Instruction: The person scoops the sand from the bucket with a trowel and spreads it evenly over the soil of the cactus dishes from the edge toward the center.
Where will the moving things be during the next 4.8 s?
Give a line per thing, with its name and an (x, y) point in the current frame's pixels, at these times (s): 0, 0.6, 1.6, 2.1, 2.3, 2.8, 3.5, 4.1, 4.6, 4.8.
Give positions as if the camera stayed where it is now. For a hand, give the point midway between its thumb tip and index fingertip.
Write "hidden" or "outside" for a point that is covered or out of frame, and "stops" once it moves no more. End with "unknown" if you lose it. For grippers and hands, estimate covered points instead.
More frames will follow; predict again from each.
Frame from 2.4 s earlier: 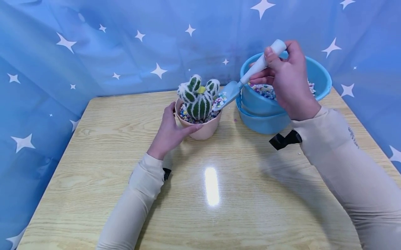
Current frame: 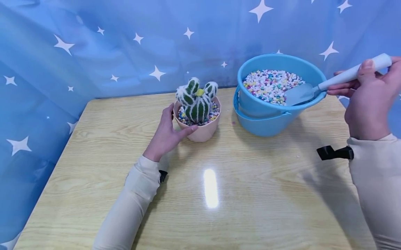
light blue plastic trowel: (331, 83) (331, 81) (316, 76) (291, 74) (283, 74) (269, 75) (259, 79) (254, 81) stops
right hand: (376, 60) (377, 65) (358, 64) (332, 56) (323, 55) (307, 55) (294, 55) (288, 54) stops

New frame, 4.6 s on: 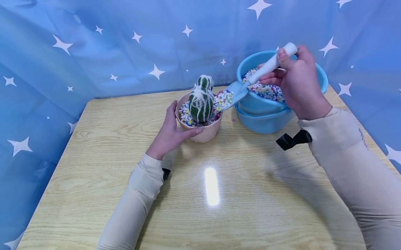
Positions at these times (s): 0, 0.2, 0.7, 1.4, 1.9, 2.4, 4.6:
light blue plastic trowel: (253, 79) (253, 78) (252, 77) (251, 76) (251, 76) (315, 48) (313, 74)
right hand: (287, 49) (287, 49) (284, 48) (280, 47) (279, 46) (362, 12) (357, 66)

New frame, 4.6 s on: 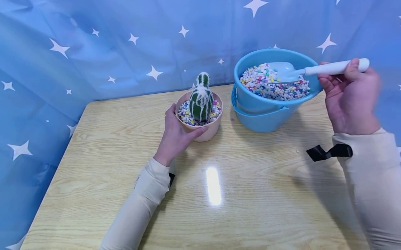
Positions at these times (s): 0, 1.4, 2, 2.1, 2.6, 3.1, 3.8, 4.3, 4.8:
light blue plastic trowel: (311, 71) (271, 75) (263, 76) (261, 76) (257, 77) (257, 78) (256, 77) (255, 77) (253, 79)
right hand: (355, 61) (311, 53) (301, 52) (300, 52) (296, 51) (295, 50) (292, 49) (288, 49) (286, 49)

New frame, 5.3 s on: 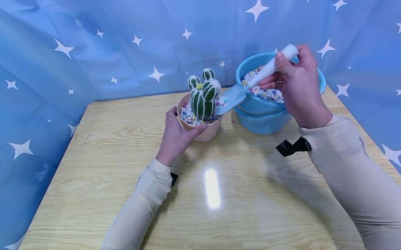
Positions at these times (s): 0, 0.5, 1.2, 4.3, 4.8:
light blue plastic trowel: (254, 81) (253, 82) (249, 85) (318, 81) (320, 80)
right hand: (285, 53) (283, 54) (279, 56) (365, 63) (365, 67)

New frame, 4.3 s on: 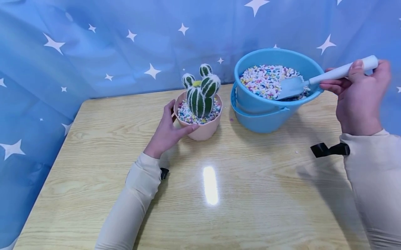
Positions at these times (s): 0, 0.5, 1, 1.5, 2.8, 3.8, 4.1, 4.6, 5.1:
light blue plastic trowel: (320, 78) (321, 78) (315, 77) (311, 72) (280, 73) (265, 73) (260, 74) (255, 76) (250, 75)
right hand: (369, 60) (368, 64) (360, 66) (355, 62) (320, 56) (304, 53) (298, 51) (291, 50) (283, 47)

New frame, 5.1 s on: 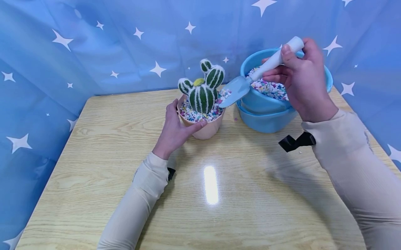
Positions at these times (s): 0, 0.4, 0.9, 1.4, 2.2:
light blue plastic trowel: (258, 74) (257, 73) (261, 71) (339, 37) hidden
right hand: (291, 46) (289, 44) (296, 41) (374, 2) unknown

